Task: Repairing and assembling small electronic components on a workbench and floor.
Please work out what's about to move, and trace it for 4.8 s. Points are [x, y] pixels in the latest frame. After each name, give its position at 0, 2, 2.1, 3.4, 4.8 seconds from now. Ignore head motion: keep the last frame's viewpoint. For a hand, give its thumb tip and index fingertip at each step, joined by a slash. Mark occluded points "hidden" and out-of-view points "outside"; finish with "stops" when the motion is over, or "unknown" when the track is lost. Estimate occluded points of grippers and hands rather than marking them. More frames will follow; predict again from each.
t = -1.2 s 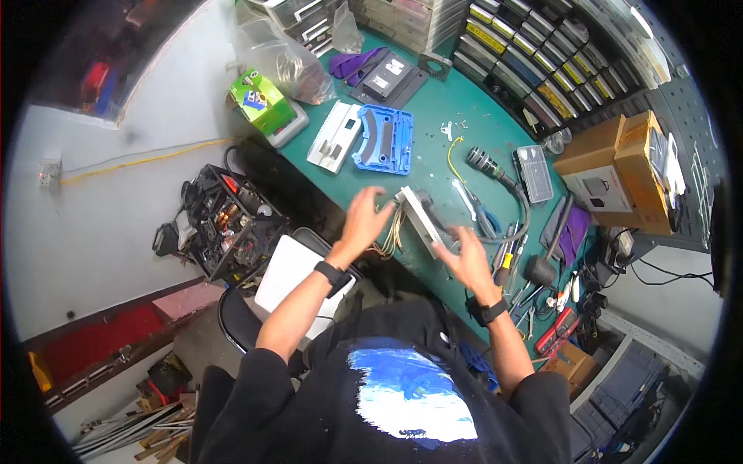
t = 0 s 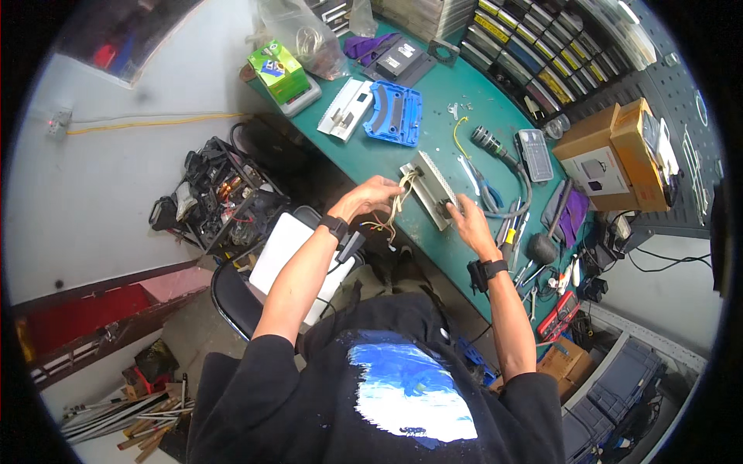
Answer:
white metal housing with wires: [430, 189] [444, 198] [444, 198] [420, 208] [448, 124]
left hand: [402, 189]/[399, 191] [444, 229]/[439, 212] [442, 230]/[438, 212] [426, 212]/[400, 199] [460, 130]/[444, 114]
right hand: [451, 206]/[456, 200] [461, 206]/[455, 207] [460, 206]/[455, 206] [445, 236]/[443, 230] [462, 172]/[464, 158]

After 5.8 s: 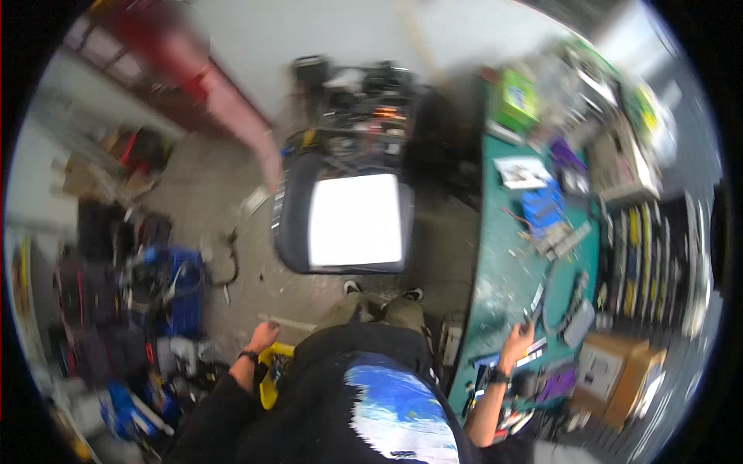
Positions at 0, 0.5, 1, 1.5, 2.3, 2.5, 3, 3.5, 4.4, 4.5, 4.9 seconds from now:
white slotted metal plate: [254, 202] [254, 202] [254, 202] [254, 202] [254, 202] [254, 202] [254, 202] [263, 204] [206, 186] [197, 192] [195, 256]
left hand: [277, 331]/[277, 326] [295, 350]/[296, 345] [320, 390]/[320, 387] [294, 385]/[298, 383] [234, 363]/[237, 363] [236, 362]/[239, 361] [237, 359]/[238, 357] [253, 358]/[255, 357] [196, 355]/[198, 354] [186, 347]/[188, 348] [168, 312]/[170, 310]
right hand: [517, 326]/[522, 319] [494, 290]/[499, 297] [418, 238]/[419, 218] [348, 181]/[346, 163] [263, 184]/[267, 176] [270, 195]/[276, 187] [269, 206]/[262, 196] [273, 200]/[266, 191] [212, 192]/[220, 192] [203, 202]/[212, 200] [203, 273]/[216, 264]

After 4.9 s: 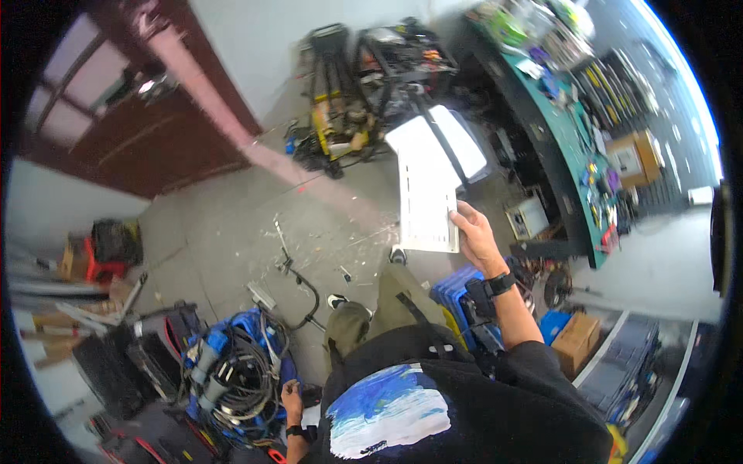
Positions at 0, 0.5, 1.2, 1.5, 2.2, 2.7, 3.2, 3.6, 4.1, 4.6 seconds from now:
white slotted metal plate: [427, 205] [512, 274] [498, 340] [499, 356] [493, 336] hidden hidden hidden hidden hidden
left hand: [295, 385]/[295, 381] [301, 342]/[299, 338] [327, 314]/[319, 311] [334, 315]/[326, 314] [335, 326]/[329, 322] [350, 357]/[346, 351] [367, 390]/[361, 387] [352, 382]/[351, 381] [378, 391]/[376, 388] [442, 357]/[440, 355]
right hand: [450, 216]/[442, 205] [512, 296]/[505, 288] [505, 347]/[500, 349] [505, 361]/[499, 363] [498, 345]/[492, 348] [513, 324]/[502, 331] [515, 272]/[510, 283] [501, 254]/[498, 240] [388, 229]/[386, 219] [290, 251]/[296, 245]

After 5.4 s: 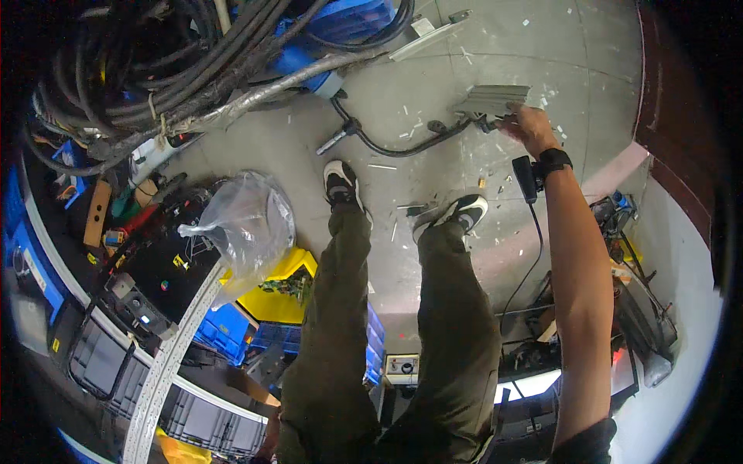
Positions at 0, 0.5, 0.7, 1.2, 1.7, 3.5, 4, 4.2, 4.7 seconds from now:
black U-shaped tube frame with ribbed metal plates: [366, 139] [363, 146] [363, 147] [375, 159] [440, 203] [518, 247] [489, 228] [483, 227] [494, 230]
left hand: [299, 416]/[301, 411] [297, 410]/[298, 403] [294, 411]/[294, 403] [277, 402]/[276, 392] [229, 367]/[231, 358] [485, 167]/[486, 157] [473, 136]/[472, 127] [490, 142]/[490, 130] [488, 141]/[479, 133]
right hand: [509, 103]/[502, 108] [500, 185]/[497, 187] [493, 189]/[485, 190] [484, 228]/[476, 232] [487, 371]/[478, 363] [532, 348]/[537, 343] [574, 260]/[577, 263] [572, 251]/[572, 254] [504, 229]/[511, 222]

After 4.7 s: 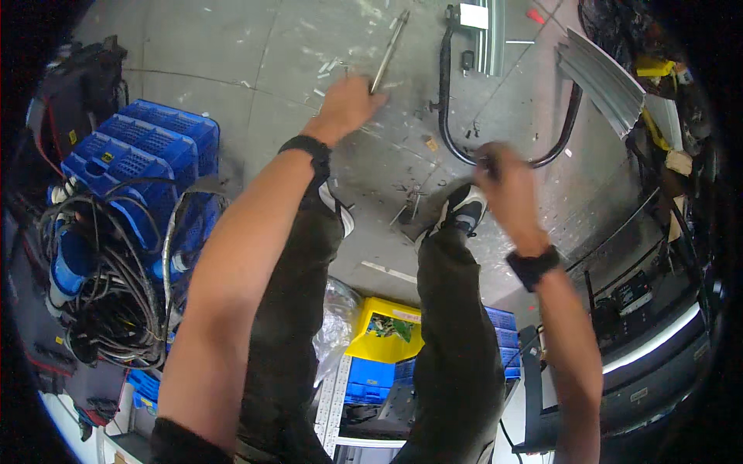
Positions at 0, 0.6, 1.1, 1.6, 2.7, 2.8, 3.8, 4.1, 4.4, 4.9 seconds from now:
silver metal rod: [388, 55] [301, 128] [336, 106] [307, 145] outside outside [465, 426] [459, 422] [461, 428] [463, 433]
small black plastic cap: hidden [306, 144] [317, 143] [343, 229] outside outside [455, 414] hidden hidden hidden
small brass piece: [431, 144] hidden hidden [440, 244] hidden hidden hidden [435, 402] [452, 427] [468, 442]
left hand: [376, 93]/[365, 95] [300, 159]/[293, 170] [324, 150]/[313, 141] [339, 218]/[321, 205] outside outside [438, 457]/[411, 454] [434, 453]/[404, 452] [434, 457]/[407, 455] [438, 459]/[409, 456]
right hand: [486, 167]/[490, 150] [439, 157]/[433, 134] [437, 164]/[434, 141] [443, 226]/[428, 220] [456, 460]/[456, 449] [454, 456]/[453, 445] [444, 401]/[439, 400] [438, 405]/[441, 395] [450, 431]/[459, 419] [466, 448]/[471, 434]

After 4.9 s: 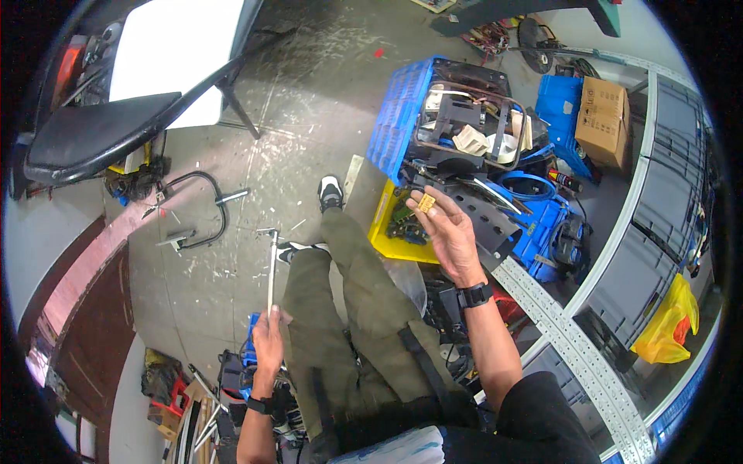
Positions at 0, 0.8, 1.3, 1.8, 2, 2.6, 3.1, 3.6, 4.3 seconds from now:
silver metal rod: [272, 273] [275, 272] [276, 271] [277, 270] [278, 270] [318, 276] [329, 261] [342, 247] [354, 245]
small brass piece: [426, 203] [419, 202] [419, 203] [442, 197] [460, 181] hidden hidden hidden hidden
left hand: [274, 307]/[281, 321] [276, 305]/[286, 316] [277, 305]/[287, 317] [278, 305]/[288, 316] [279, 306]/[288, 315] [309, 314]/[305, 313] [314, 310]/[299, 288] [311, 292]/[303, 277] [336, 291]/[329, 279]
right hand: [433, 211]/[425, 190] [415, 216]/[418, 192] [414, 216]/[420, 193] [441, 200]/[441, 197] [459, 188]/[459, 185] [331, 264]/[326, 255] [346, 242]/[337, 232] [364, 231]/[355, 213] [359, 241]/[352, 229]

